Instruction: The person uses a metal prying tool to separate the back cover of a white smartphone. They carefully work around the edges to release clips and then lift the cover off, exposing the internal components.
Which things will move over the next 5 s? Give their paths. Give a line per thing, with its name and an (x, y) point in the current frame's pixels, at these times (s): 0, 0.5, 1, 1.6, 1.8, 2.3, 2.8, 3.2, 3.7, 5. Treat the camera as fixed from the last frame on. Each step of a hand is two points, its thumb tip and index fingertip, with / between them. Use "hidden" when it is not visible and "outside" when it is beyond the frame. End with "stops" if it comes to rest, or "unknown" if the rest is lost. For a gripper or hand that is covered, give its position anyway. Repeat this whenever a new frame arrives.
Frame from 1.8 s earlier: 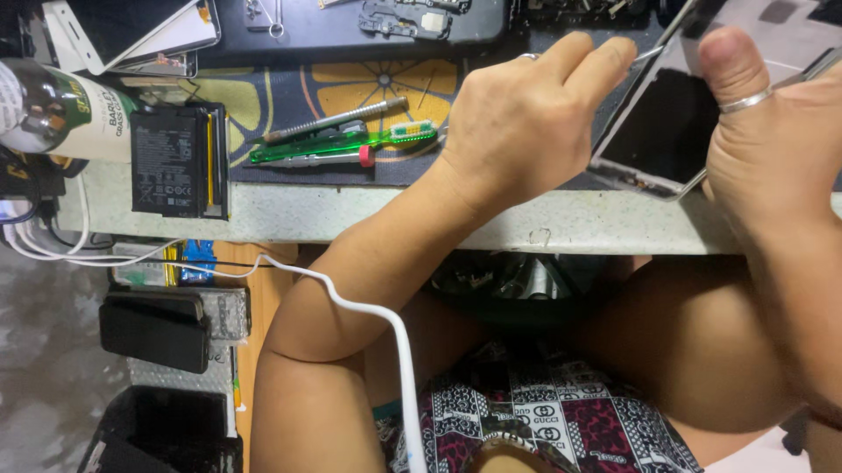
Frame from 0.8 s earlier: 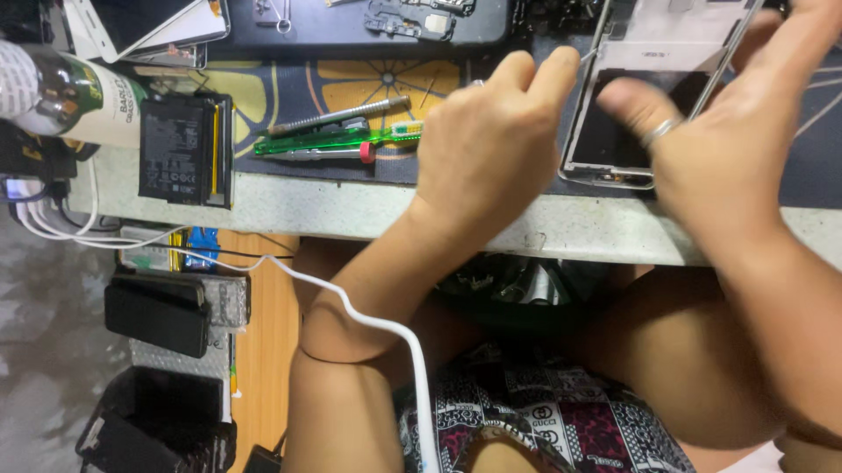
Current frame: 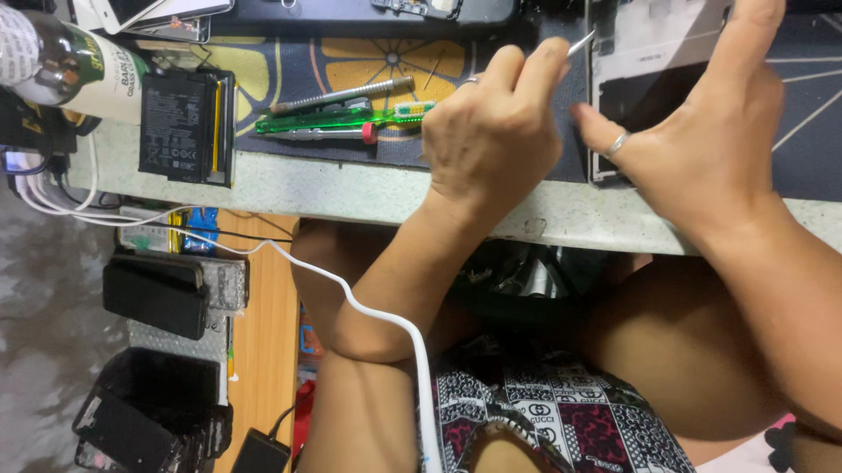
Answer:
white smartphone: (654, 68) (660, 83) (660, 75) (662, 85) (655, 88) (658, 99) (660, 100) (679, 81) (673, 86) (636, 126)
metal prying tool: (576, 47) (586, 60) (587, 35) (570, 65) (567, 66) (569, 77) (573, 73) (547, 84) (534, 92) (565, 75)
left hand: (550, 66)/(558, 51) (564, 73)/(564, 66) (547, 88)/(565, 34) (555, 72)/(555, 71) (553, 74)/(553, 73) (555, 81)/(555, 78) (558, 80)/(557, 76) (512, 99)/(520, 101) (538, 87)/(559, 64) (545, 82)/(538, 81)
right hand: (596, 121)/outside (598, 123)/(722, 10) (605, 118)/outside (609, 141)/outside (607, 139)/outside (614, 150)/outside (617, 150)/outside (623, 131)/outside (628, 135)/outside (607, 177)/(652, 4)

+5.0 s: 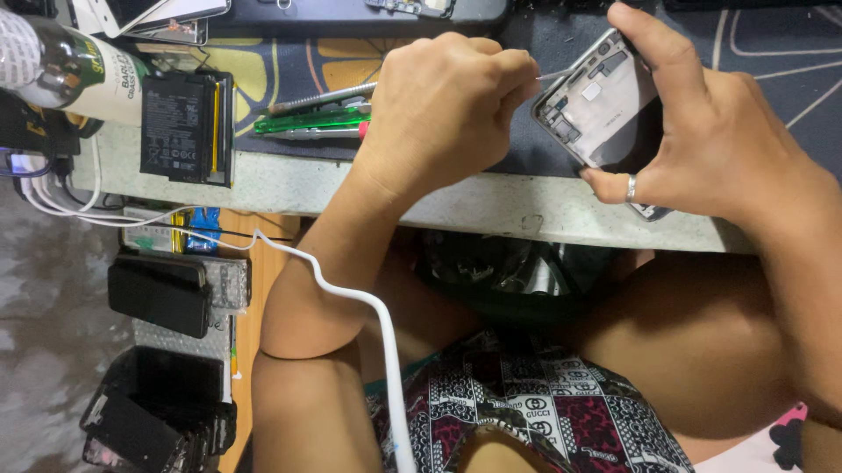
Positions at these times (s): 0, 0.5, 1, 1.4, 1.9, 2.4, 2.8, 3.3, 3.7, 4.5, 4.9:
white smartphone: (621, 125) (622, 120) (621, 122) (623, 129) (638, 120) (674, 96) (673, 91) (646, 106) (643, 98) (654, 94) (653, 87)
metal prying tool: (549, 76) (548, 85) (547, 94) (546, 100) (554, 78) (592, 76) (549, 68) hidden hidden hidden (571, 25)
left hand: (529, 83)/(523, 82) (515, 94)/(504, 108) (507, 91)/(510, 94) (509, 106)/(509, 111) (528, 80)/(518, 86) (533, 104)/(558, 71) (534, 85)/(569, 46) (547, 97)/(520, 108) (511, 82)/(516, 79) (528, 53)/(532, 46) (536, 37)/outside
right hand: (595, 175)/(631, 7) (593, 168)/(626, 4) (597, 172)/(629, 6) (601, 180)/(622, 23) (611, 169)/(628, 13) (667, 111)/outside (661, 108)/outside (595, 149)/outside (595, 137)/outside (608, 133)/outside (608, 138)/outside

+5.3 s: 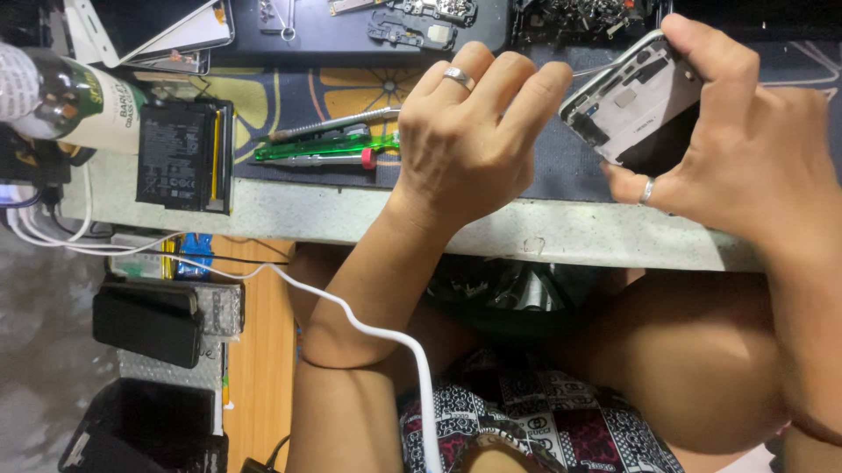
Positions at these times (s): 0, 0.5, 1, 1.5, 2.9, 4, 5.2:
white smartphone: (647, 118) (632, 134) (610, 149) (647, 108) (701, 32) (721, 56) (675, 40)
metal prying tool: (583, 72) (586, 85) (575, 87) (563, 89) hidden hidden hidden
left hand: (538, 86)/(553, 70) (543, 92)/(564, 77) (549, 95)/(545, 99) (536, 86)/(528, 95) (568, 93)/(571, 49) (556, 130)/(609, 79) (543, 98)/(592, 52)
right hand: (609, 167)/(693, 24) (603, 176)/(657, 47) (584, 201)/(617, 74) (613, 152)/(683, 40) (695, 77)/(767, 48) (773, 52)/outside (736, 58)/(804, 10)

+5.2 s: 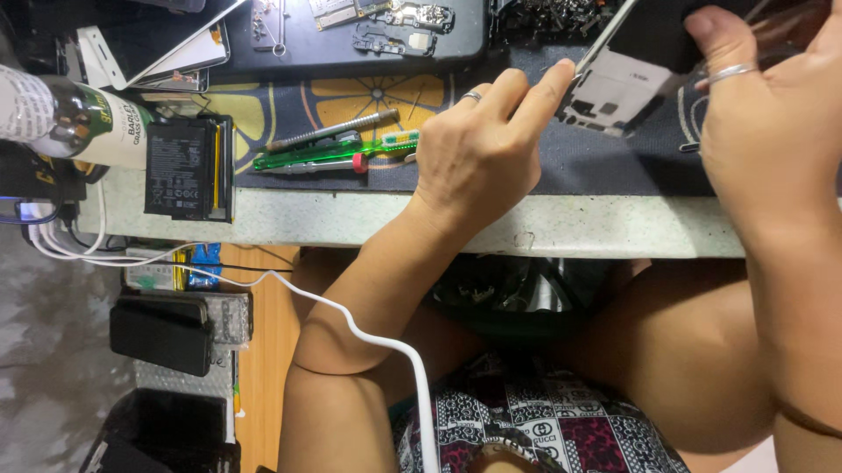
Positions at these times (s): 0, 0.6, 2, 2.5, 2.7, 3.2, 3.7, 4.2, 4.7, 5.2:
white smartphone: (651, 39) (666, 38) (671, 85) (665, 83) (655, 79) (661, 81) (632, 86) (615, 98) (609, 104) (594, 108)
metal prying tool: hidden hidden (433, 157) (436, 155) (431, 163) (588, 95) (568, 78) (561, 75) (565, 68) (557, 53)
left hand: (523, 102)/(565, 57) (553, 127)/(589, 71) (571, 124)/(597, 83) (562, 128)/(588, 88) (557, 115)/(572, 81) (544, 123)/(577, 88) (534, 116)/(552, 66) (533, 100)/(549, 72) (525, 98)/(546, 49) (514, 97)/(534, 44)
right hand: (710, 53)/(775, 3) (625, 126)/(766, 5) (679, 44)/(731, 9) (663, 59)/(735, 2) (669, 53)/outside (689, 53)/(744, 7) (627, 66)/(668, 30) (593, 94)/(626, 55) (634, 57)/(644, 50) (598, 76)/(624, 64)

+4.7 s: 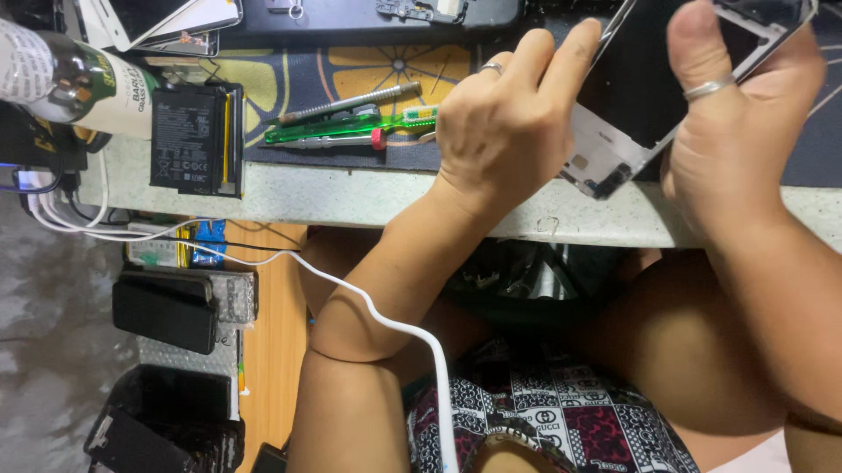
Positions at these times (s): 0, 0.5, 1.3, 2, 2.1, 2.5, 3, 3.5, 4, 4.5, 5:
white smartphone: (647, 79) (631, 83) (618, 81) (606, 67) (615, 62) (659, 76) (660, 70) (690, 85) (733, 23) (661, 1) (638, 27)
metal prying tool: (604, 37) (596, 19) (586, 23) (583, 39) (583, 41) (581, 49) (583, 49) (602, 83) (625, 125) (597, 117) (573, 111)
left hand: (556, 70)/(585, 15) (545, 68)/(573, 9) (555, 48)/(576, 14) (545, 36)/outside (536, 48)/outside (536, 68)/(567, 49) (536, 69)/(577, 41) (581, 92)/(582, 74) (675, 157)/(655, 37) (625, 126)/(619, 49) (594, 117)/(602, 55)
right hand: (682, 26)/(692, 19) (640, 47)/(668, 34) (629, 32)/(640, 18) (639, 94)/(641, 80) (650, 83)/(655, 82) (748, 26)/(705, 32) (747, 11)/(703, 28) (760, 33)/(714, 35) (834, 12)/(816, 7) (708, 47)/(686, 13) (644, 177)/(694, 69)

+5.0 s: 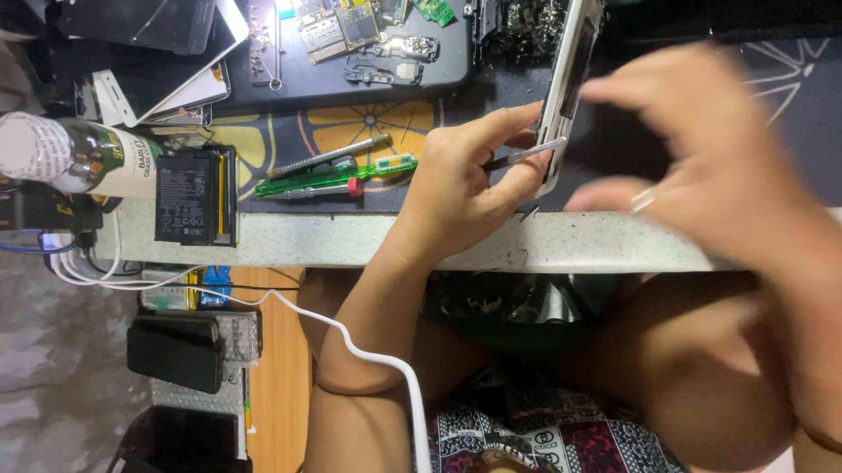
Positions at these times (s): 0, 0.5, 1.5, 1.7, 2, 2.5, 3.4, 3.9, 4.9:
white smartphone: (568, 81) (589, 69) (583, 127) (585, 135) (583, 143) (581, 138) (610, 140) (613, 157) (679, 145)
metal prying tool: (524, 154) (523, 167) (516, 149) (520, 149) (518, 153) (523, 156) (556, 29) (539, 54) hidden
left hand: (542, 158)/(543, 105) (559, 188)/(558, 112) (531, 171)/(553, 144) (527, 173)/(549, 146) (527, 172)/(547, 147) (527, 182)/(548, 154) (481, 38)/(541, 3) (497, 63)/(514, 38) (493, 88)/(479, 102)
right hand: (601, 206)/(626, 112) (551, 202)/(599, 114) (547, 224)/(605, 149) (559, 232)/(614, 157) (565, 238)/(618, 166) (547, 233)/(603, 161) (624, 246)/(652, 158) (648, 259)/(661, 160) (724, 173)/(686, 142)

